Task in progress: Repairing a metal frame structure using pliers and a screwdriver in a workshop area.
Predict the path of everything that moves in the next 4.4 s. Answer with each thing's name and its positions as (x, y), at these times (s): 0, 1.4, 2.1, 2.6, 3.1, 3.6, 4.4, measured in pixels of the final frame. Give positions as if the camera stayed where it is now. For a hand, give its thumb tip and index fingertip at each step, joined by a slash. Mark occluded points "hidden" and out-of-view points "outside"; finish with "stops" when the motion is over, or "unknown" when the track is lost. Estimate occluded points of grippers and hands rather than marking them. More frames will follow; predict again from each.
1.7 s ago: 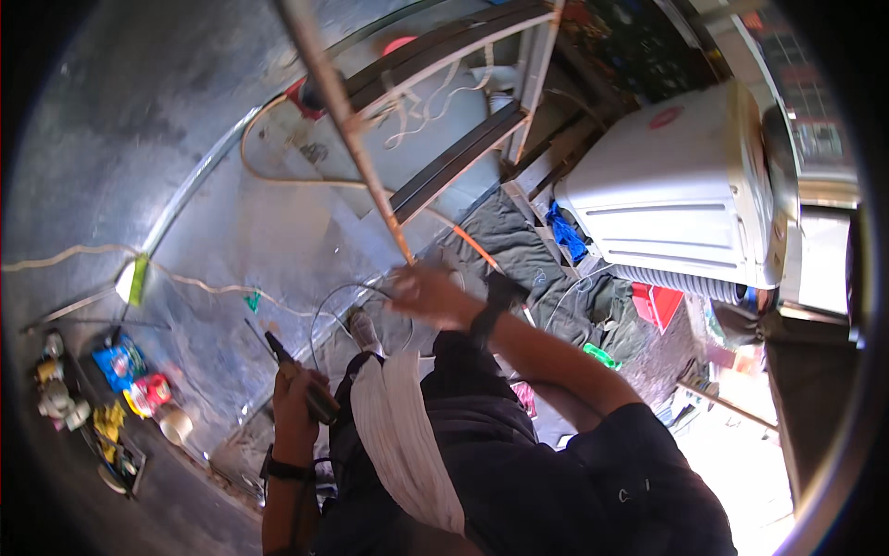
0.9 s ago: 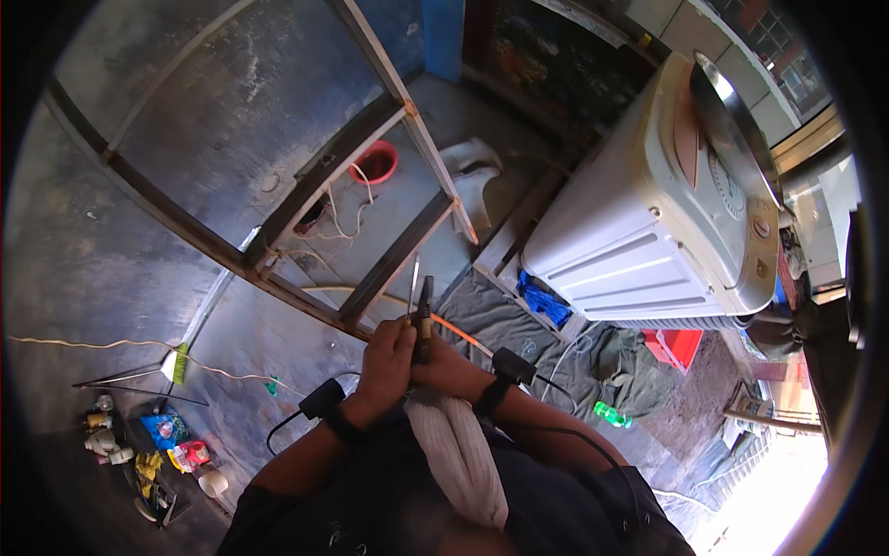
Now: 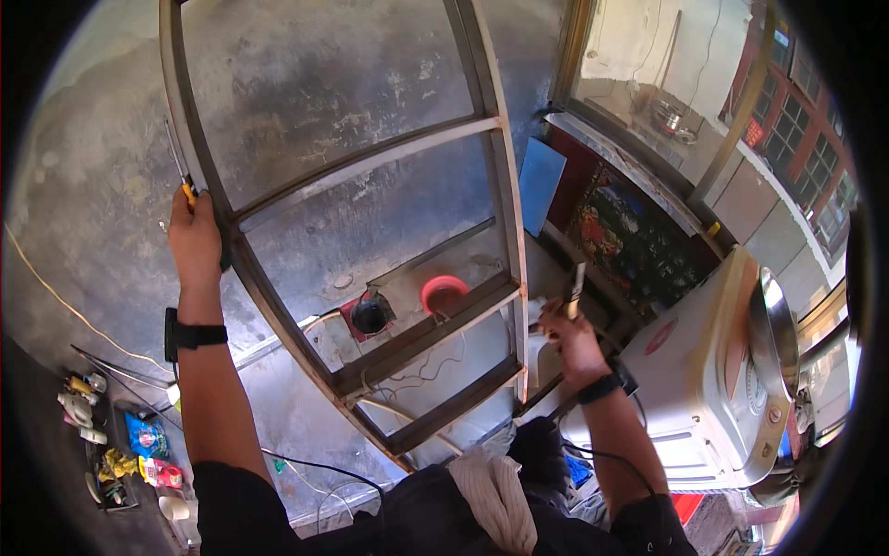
yellow and black screwdriver: (187, 192) (154, 275) hidden hidden (107, 129) hidden hidden
pliers with yellow and black handles: (574, 302) (520, 137) outside outside outside outside outside
left hand: (202, 192)/(192, 181) (196, 276)/(182, 285) (242, 273)/(225, 288) (243, 248)/(230, 261) (122, 103)/(108, 121) unknown
right hand: (550, 319)/(545, 310) (503, 140)/(499, 139) outside outside outside outside outside

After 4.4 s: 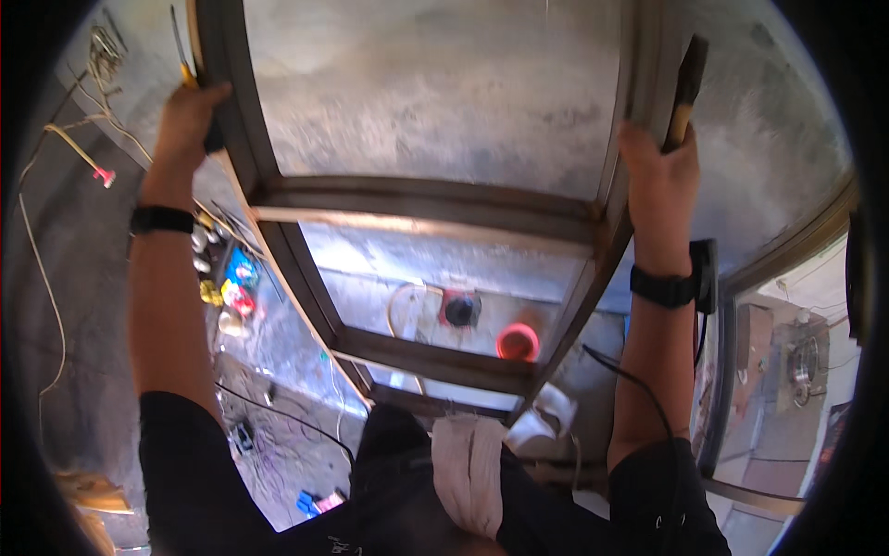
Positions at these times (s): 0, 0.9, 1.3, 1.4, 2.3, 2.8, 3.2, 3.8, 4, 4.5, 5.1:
yellow and black screwdriver: (189, 78) (201, 94) (228, 98) (229, 117) (262, 127) (256, 133) (261, 127) (268, 125) (261, 124) outside outside
pliers with yellow and black handles: (682, 108) (720, 111) (748, 184) hidden hidden hidden hidden hidden hidden outside outside
left hand: (229, 83)/(228, 86) (232, 86)/(238, 82) (242, 107)/(232, 104) (246, 121)/(237, 116) (264, 139)/(255, 130) (264, 141)/(253, 137) (265, 137)/(255, 133) (267, 137)/(257, 130) (260, 135)/(254, 127) outside outside
right hand: (627, 124)/(644, 117) (659, 128)/(677, 122) (677, 196)/(698, 186) (670, 213)/(688, 210) (619, 225)/(643, 222) (609, 222)/(634, 221) (613, 222)/(641, 228) unknown

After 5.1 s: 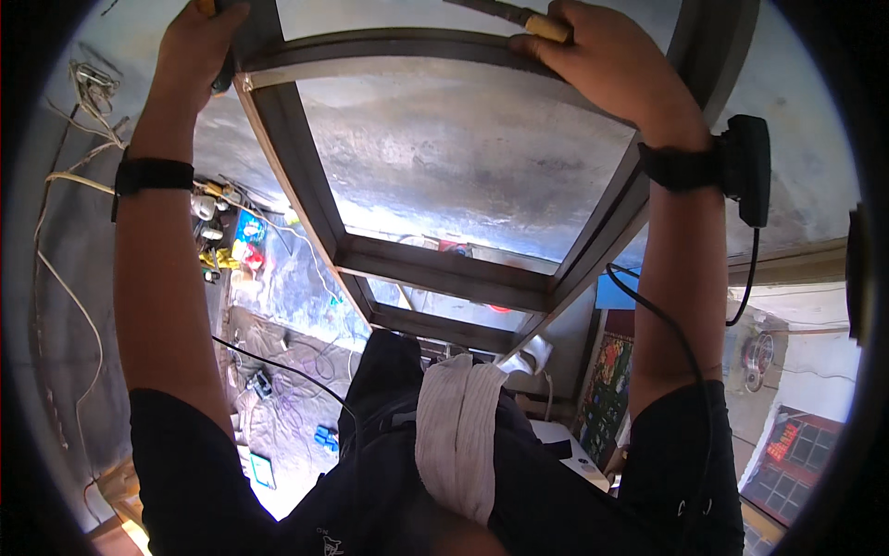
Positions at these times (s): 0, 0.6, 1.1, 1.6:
yellow and black screwdriver: (207, 7) outside (261, 27) (276, 45)
pliers with yellow and black handles: (531, 21) (537, 22) (608, 113) hidden
left hand: (245, 8)/(234, 11) outside/(230, 2) (265, 29)/(251, 13) (277, 55)/(268, 34)
right hand: (531, 43)/(573, 47) (547, 37)/(574, 33) (605, 118)/(603, 103) (576, 130)/(588, 131)

